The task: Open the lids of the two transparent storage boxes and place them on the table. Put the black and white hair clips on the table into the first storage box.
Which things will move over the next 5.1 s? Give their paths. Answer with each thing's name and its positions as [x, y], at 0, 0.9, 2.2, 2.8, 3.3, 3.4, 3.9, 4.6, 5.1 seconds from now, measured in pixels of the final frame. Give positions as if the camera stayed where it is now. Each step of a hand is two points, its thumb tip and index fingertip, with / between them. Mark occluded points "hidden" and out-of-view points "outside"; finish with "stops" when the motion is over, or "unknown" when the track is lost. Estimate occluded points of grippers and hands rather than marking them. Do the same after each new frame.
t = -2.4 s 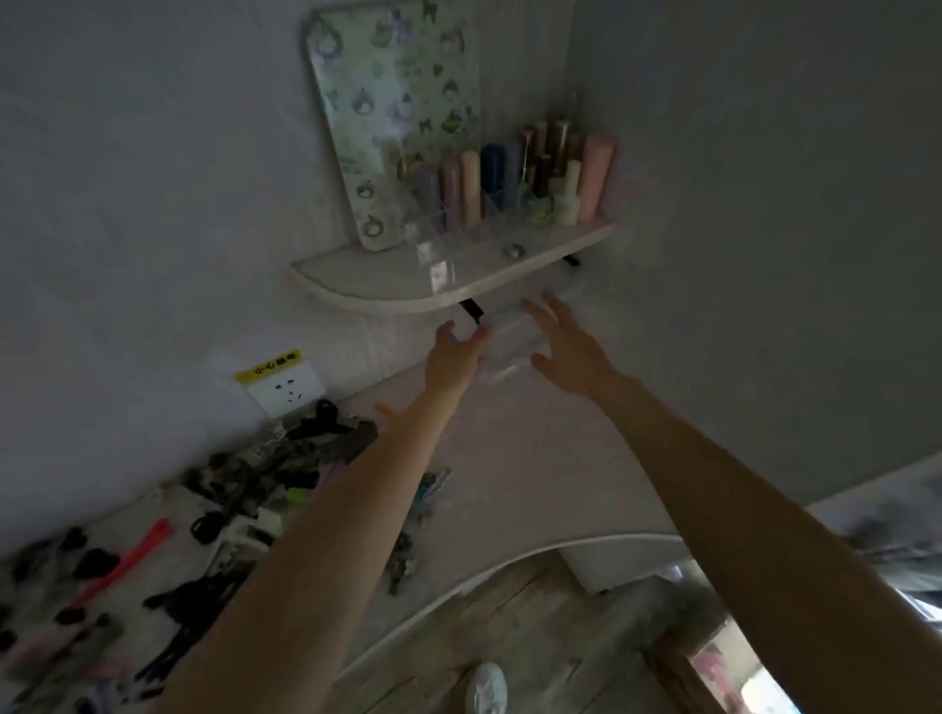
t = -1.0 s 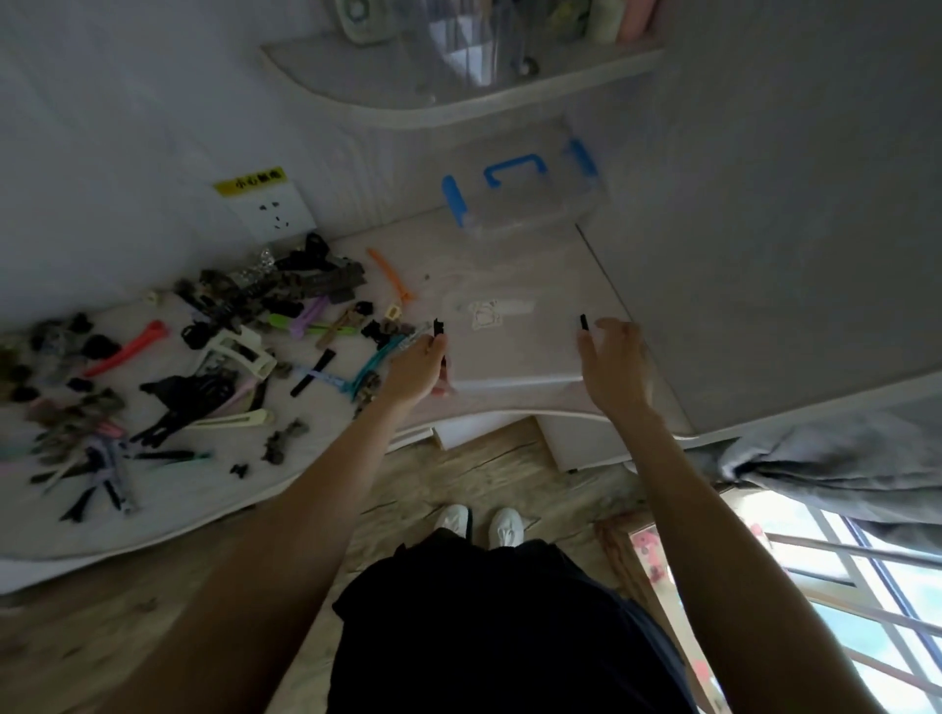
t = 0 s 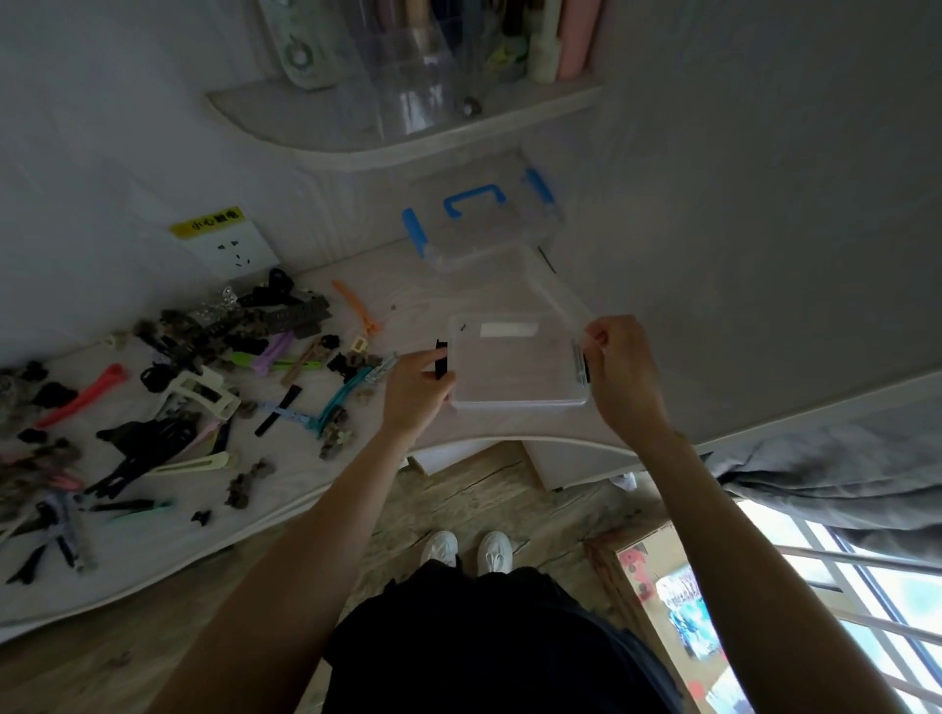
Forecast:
clear box with black latches: [515, 364] [539, 356] stops
clear box with blue latches: [483, 225] [480, 227] [422, 278] [439, 265] [468, 261] [469, 259] [461, 265] stops
clear lid with blue handle: [475, 203] [475, 203] [424, 262] [547, 203] [564, 220] stops
gray-brown claw clip: [299, 315] [299, 315] [299, 315] [299, 315] [299, 315] [299, 315] [299, 315] [299, 315] [277, 322]
left hand: [452, 375]/[449, 349] [440, 252]/[411, 255] [332, 288]/[352, 294] [386, 288]/[369, 277] [409, 273]/[400, 270] [414, 270]/[402, 272] [315, 397]/[315, 377] [246, 481]/[173, 462] [135, 452]/[87, 429]
right hand: [592, 339]/[591, 339] [488, 279]/[483, 234] [422, 323]/[406, 301] [561, 234]/[568, 216] [580, 278]/[587, 227] [578, 279]/[587, 227] [432, 384]/[422, 379] [258, 450]/[283, 366] [245, 331]/[260, 297]

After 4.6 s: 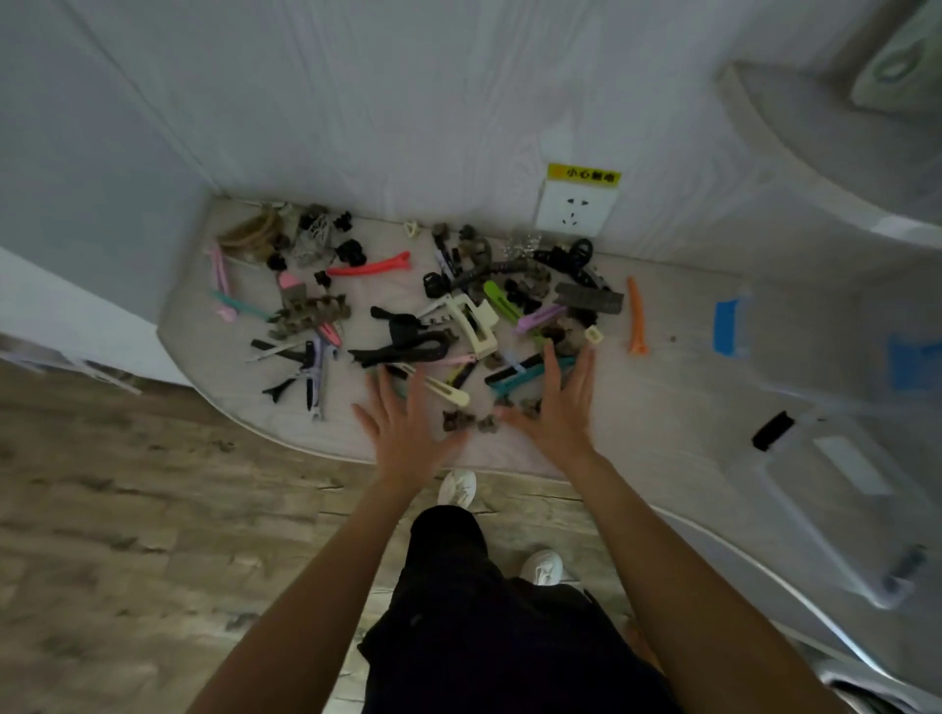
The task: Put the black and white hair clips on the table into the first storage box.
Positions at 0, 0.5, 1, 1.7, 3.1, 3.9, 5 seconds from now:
large black claw clip: [409, 334] [409, 334] [414, 306] [396, 295] [764, 382] stops
gray-brown claw clip: [589, 299] [569, 295] [512, 321] [540, 311] [744, 345] [744, 345] hidden
cream rectangular claw clip: [469, 321] [469, 321] [469, 321] [469, 321] [469, 321] [460, 301] [795, 325]
black looped claw clip: [567, 259] [567, 259] [567, 259] [567, 259] [567, 259] [532, 263] [890, 357]
left hand: [472, 428]/[415, 367] [404, 348]/[378, 304] [414, 327]/[404, 273] [393, 301]/[380, 273] [718, 334]/[717, 313] [479, 315]/[445, 277] [786, 327]/[796, 294]
right hand: [493, 405]/[550, 339] [548, 293]/[575, 266] [519, 286]/[535, 278] [529, 319]/[544, 303] [775, 354]/[766, 314] [522, 282]/[551, 239] [920, 369]/[932, 353]

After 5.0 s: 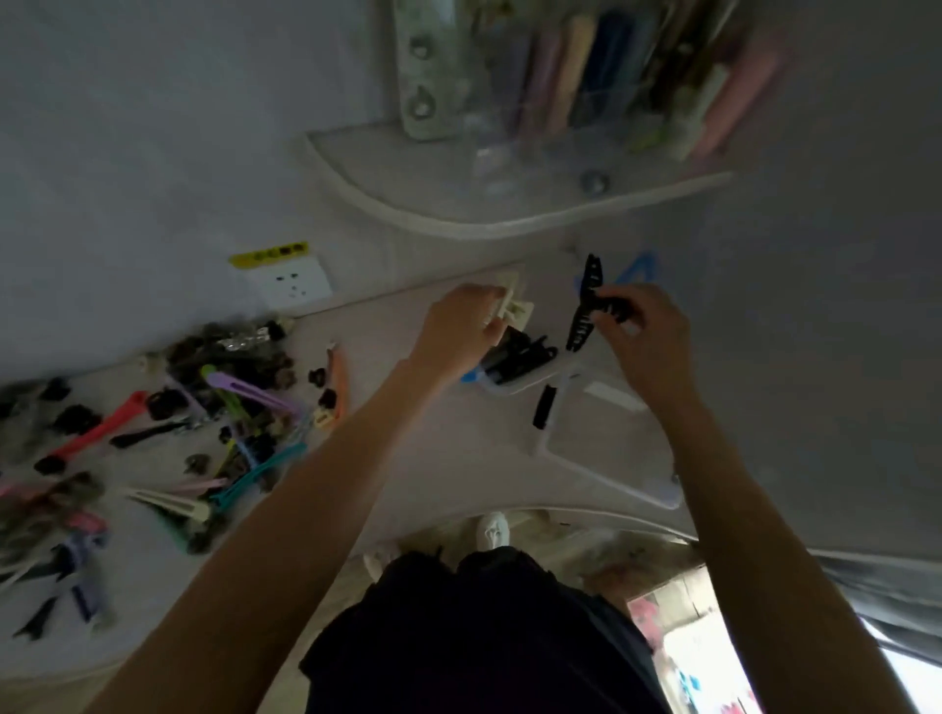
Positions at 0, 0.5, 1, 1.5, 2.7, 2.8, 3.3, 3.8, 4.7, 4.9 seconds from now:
cream rectangular claw clip: [512, 309] [510, 333] [507, 338] stops
black looped claw clip: [589, 303] [552, 328] [551, 318] stops
olive wavy claw clip: [44, 508] [44, 508] [44, 508] [44, 508] [33, 425] [63, 411] [378, 327] [551, 309] [496, 329] [483, 334]
dark brown long claw clip: hidden hidden hidden [213, 351] [213, 377] [209, 360] [543, 301] [570, 320] hidden hidden
left hand: [500, 317]/[499, 285] [496, 332]/[499, 311] [380, 342]/[394, 325] [178, 377]/[165, 345] [53, 440]/[6, 425] [79, 415]/[50, 422] [389, 340]/[366, 318] [524, 307]/[524, 281] [345, 371]/[350, 345] [152, 461]/[139, 435]
right hand: [595, 313]/[598, 295] [575, 318]/[569, 313] [468, 326]/[455, 318] [239, 384]/[222, 343] [217, 378]/[202, 356] [215, 359]/[208, 341] [553, 305]/[570, 289] [589, 296]/[588, 306] [462, 333]/[448, 330] [276, 417]/[258, 405]

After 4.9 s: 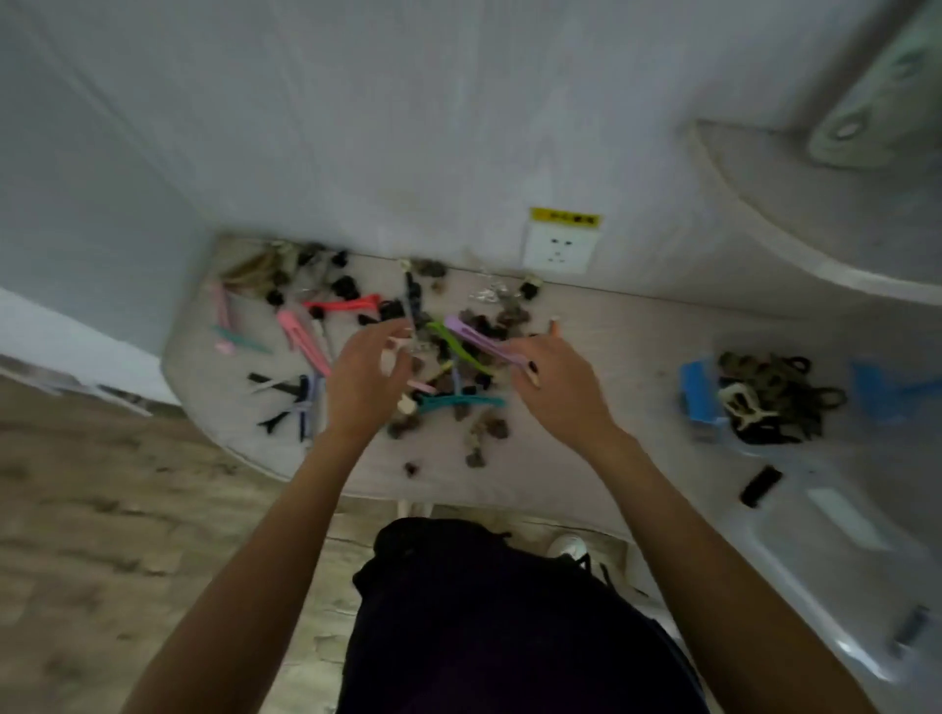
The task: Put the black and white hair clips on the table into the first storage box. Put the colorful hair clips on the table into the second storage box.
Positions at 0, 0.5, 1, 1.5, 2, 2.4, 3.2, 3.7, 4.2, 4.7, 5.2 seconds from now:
tan claw clip: [255, 271] [263, 265] [275, 259] [431, 310] [806, 359] [779, 375] [804, 365] [786, 364] stops
silver metal claw clip: [312, 272] [312, 272] [366, 280] [541, 347] [873, 392] [827, 415] [804, 424] stops
bunch of pink and red long clips: hidden hidden hidden hidden hidden hidden hidden hidden [325, 324] [325, 324] [350, 325]
left hand: [406, 348]/[403, 322] [262, 292]/[250, 241] [290, 274]/[276, 242] [438, 321]/[441, 307] [821, 386]/[797, 343] [770, 404]/[776, 359] [739, 396]/[739, 385] [736, 394]/[737, 385] [402, 415]/[353, 368] [393, 391]/[372, 350] [333, 345]/[346, 322]
right hand: [516, 360]/[502, 342] [304, 319]/[296, 293] [370, 286]/[366, 263] [552, 329]/[549, 331] [883, 366]/[890, 356] [832, 427]/[831, 392] [837, 374]/[835, 352] [818, 404]/[801, 369] [455, 473]/[485, 382] [452, 387]/[478, 347] [460, 363]/[461, 348]

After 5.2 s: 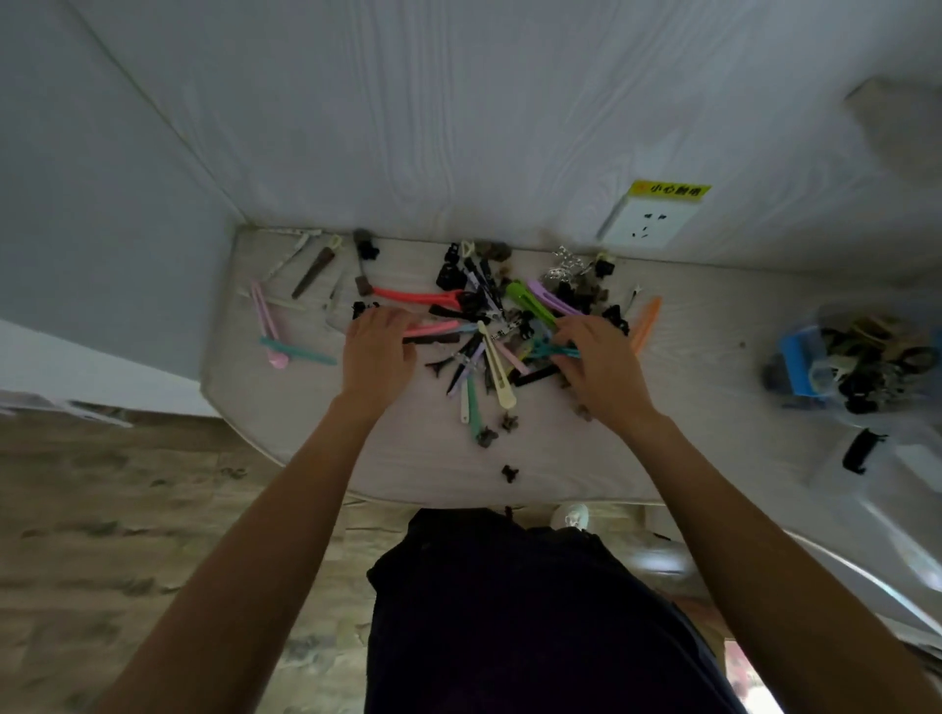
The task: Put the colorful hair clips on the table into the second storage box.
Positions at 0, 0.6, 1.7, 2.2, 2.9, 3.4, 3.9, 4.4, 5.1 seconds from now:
bunch of pink and red long clips: [427, 324] [423, 294] [452, 317] [515, 345] [452, 371] [442, 348] [684, 399] [857, 452] [903, 498]
bunch of green, teal and purple long clips: [551, 347] [505, 360] [541, 296] [609, 312] [638, 350] [640, 371] outside [898, 510] [910, 511]
left hand: [403, 346]/[411, 319] [398, 302]/[396, 297] [437, 328]/[435, 318] [501, 362]/[503, 332] [462, 401]/[437, 381] [454, 368]/[435, 363] [713, 433]/[693, 420] [899, 495]/[882, 465] [920, 488]/[920, 473]
right hand: [557, 356]/[557, 341] [495, 368]/[517, 351] [546, 311]/[563, 285] [600, 331]/[635, 314] [625, 369]/[651, 370] [628, 383]/[654, 385] [915, 495]/[920, 499] [912, 520]/[916, 486] outside

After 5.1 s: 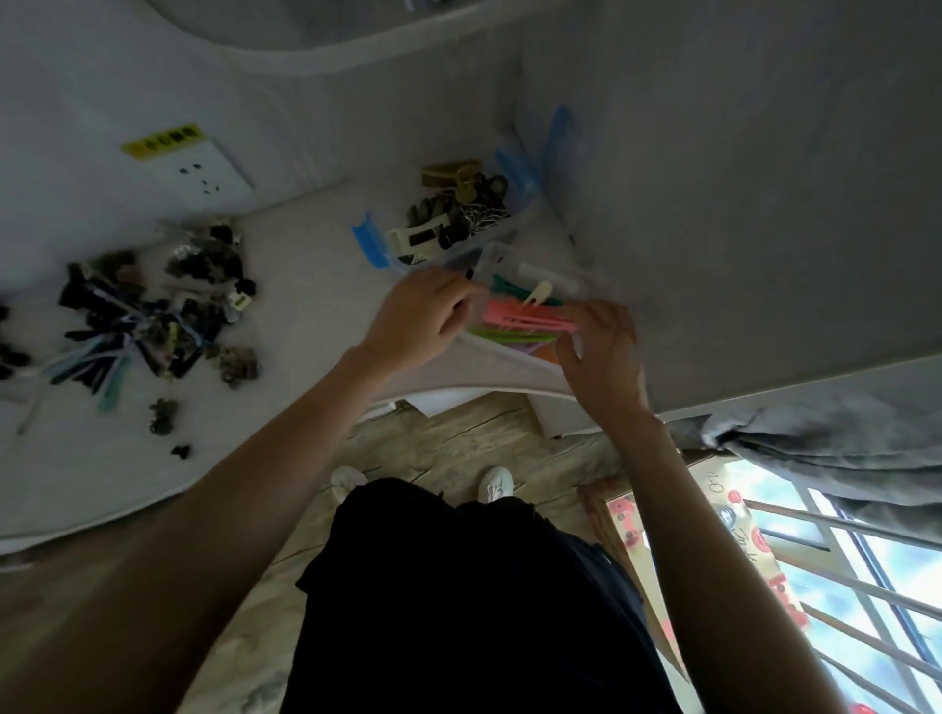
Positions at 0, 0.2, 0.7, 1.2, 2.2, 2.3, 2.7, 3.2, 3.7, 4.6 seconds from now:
bunch of pale blue and teal slim clips: hidden hidden [95, 371] [105, 373] [67, 345] [68, 343] [76, 355] [69, 353] [85, 359] [44, 360]
bunch of blue and beige slim clips: hidden hidden [183, 326] [173, 319] [178, 275] [180, 278] [108, 293] [134, 243] [121, 290] [100, 285]
left hand: [469, 302]/[479, 289] [317, 323]/[334, 318] [111, 406]/[79, 397] [112, 397]/[111, 375] [73, 361]/[60, 346] [72, 357]/[59, 343] [84, 367]/[78, 367] [71, 368]/[62, 357] [84, 370]/[74, 362] [47, 367]/[41, 380]
right hand: [569, 333]/[562, 316] [444, 333]/[432, 329] [235, 382]/[218, 365] [171, 323]/[187, 312] [186, 283]/[185, 262] [188, 283]/[190, 265] [98, 296]/[115, 294] [129, 250]/[155, 256] [117, 290]/[143, 286] [91, 291]/[122, 293]

